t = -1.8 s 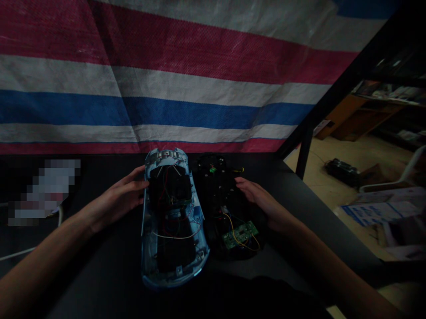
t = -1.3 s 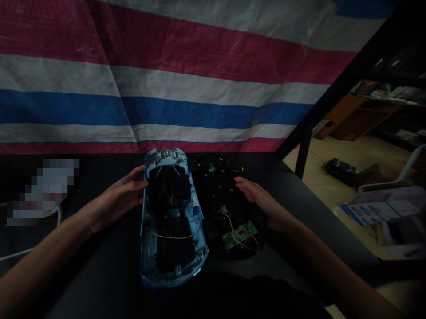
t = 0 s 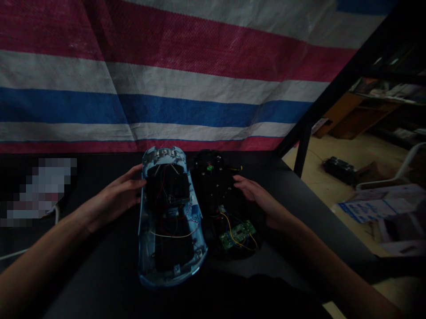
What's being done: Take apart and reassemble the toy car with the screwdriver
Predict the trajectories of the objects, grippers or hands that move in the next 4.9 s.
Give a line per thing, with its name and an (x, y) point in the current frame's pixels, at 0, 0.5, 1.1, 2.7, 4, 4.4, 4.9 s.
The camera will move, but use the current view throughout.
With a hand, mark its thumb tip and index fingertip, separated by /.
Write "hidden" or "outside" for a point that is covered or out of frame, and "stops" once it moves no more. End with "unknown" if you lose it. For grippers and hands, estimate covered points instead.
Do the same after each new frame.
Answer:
black toy car chassis: (223, 204) (223, 204) (223, 204) hidden (243, 180) (240, 191) (217, 167)
left hand: (147, 180)/(153, 166) (147, 179)/(154, 167) (146, 180)/(153, 167) (147, 180)/(152, 167) (146, 181)/(152, 166) (144, 182)/(149, 166) (139, 186)/(146, 168)

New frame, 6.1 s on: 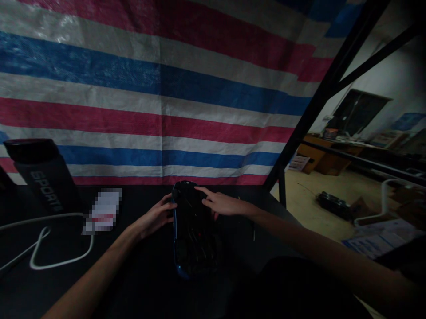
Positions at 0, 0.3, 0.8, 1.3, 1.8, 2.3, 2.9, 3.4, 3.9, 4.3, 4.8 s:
black screwdriver: (254, 229) (254, 229) (254, 229) (254, 229) (254, 229) (254, 229) (254, 229) (257, 228) (261, 224) (242, 202) (225, 202)
right hand: (199, 201)/(195, 188) (204, 203)/(202, 192) (217, 218)/(218, 218) (217, 223)/(217, 223) (210, 211)/(209, 213) (209, 213)/(210, 211) (208, 213)/(211, 213) (246, 211)/(248, 207) (247, 212)/(244, 205) (244, 195)/(243, 193) (234, 196)/(235, 195)

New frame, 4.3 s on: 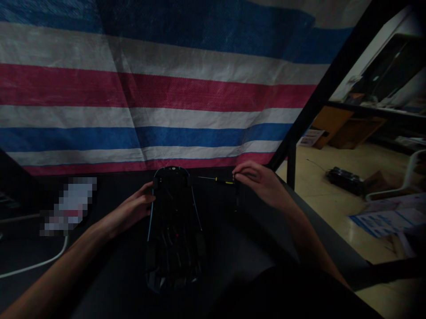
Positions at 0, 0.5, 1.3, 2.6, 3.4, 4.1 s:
black screwdriver: (236, 188) (211, 191) (210, 191) (210, 197) (208, 193) (194, 186)
right hand: (237, 180)/(237, 178) (221, 184)/(222, 183) (220, 187)/(222, 187) (223, 188)/(221, 190) (224, 187)/(221, 190) (192, 179)/(188, 179)

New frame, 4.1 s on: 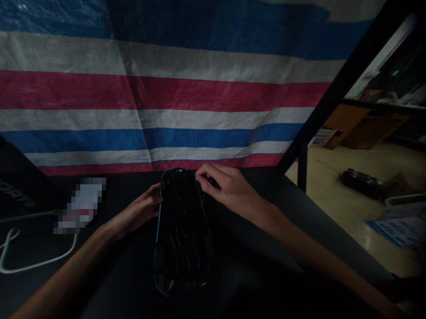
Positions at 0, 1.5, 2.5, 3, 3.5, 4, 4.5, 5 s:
black screwdriver: (203, 187) (205, 187) (205, 188) (205, 188) (211, 185) (207, 185) (209, 190) (211, 183)
right hand: (199, 180)/(196, 179) (203, 187)/(199, 188) (203, 191)/(198, 186) (200, 187)/(197, 185) (203, 188)/(204, 185) (206, 190)/(199, 184) (208, 181)/(210, 182) (195, 183)/(206, 187)

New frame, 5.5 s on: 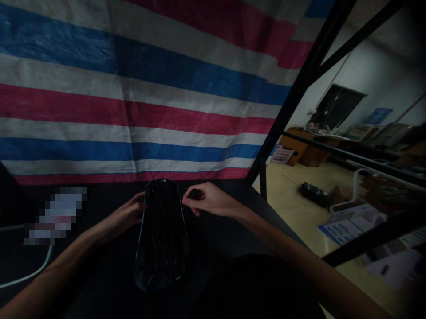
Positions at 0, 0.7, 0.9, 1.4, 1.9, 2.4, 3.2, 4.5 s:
black screwdriver: (195, 196) (220, 201) (223, 212) (216, 213) (146, 208) (145, 212) (142, 198) (148, 199)
right hand: (182, 203)/(185, 205) (214, 200)/(217, 204) (217, 219)/(216, 219) (211, 216)/(210, 215) (140, 221)/(145, 218) (142, 222)/(144, 220) (136, 199)/(135, 198) (142, 202)/(141, 198)

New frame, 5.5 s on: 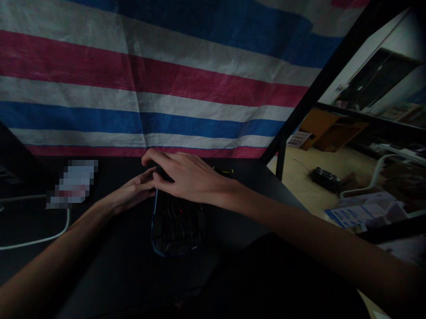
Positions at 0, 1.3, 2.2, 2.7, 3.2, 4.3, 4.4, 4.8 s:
right hand: (154, 176)/(145, 166) (155, 172)/(153, 170) (158, 174)/(152, 171) (156, 167)/(164, 172) (155, 169)/(157, 165) (153, 171)/(150, 167) (151, 168)/(151, 167) (150, 154)/(166, 160)

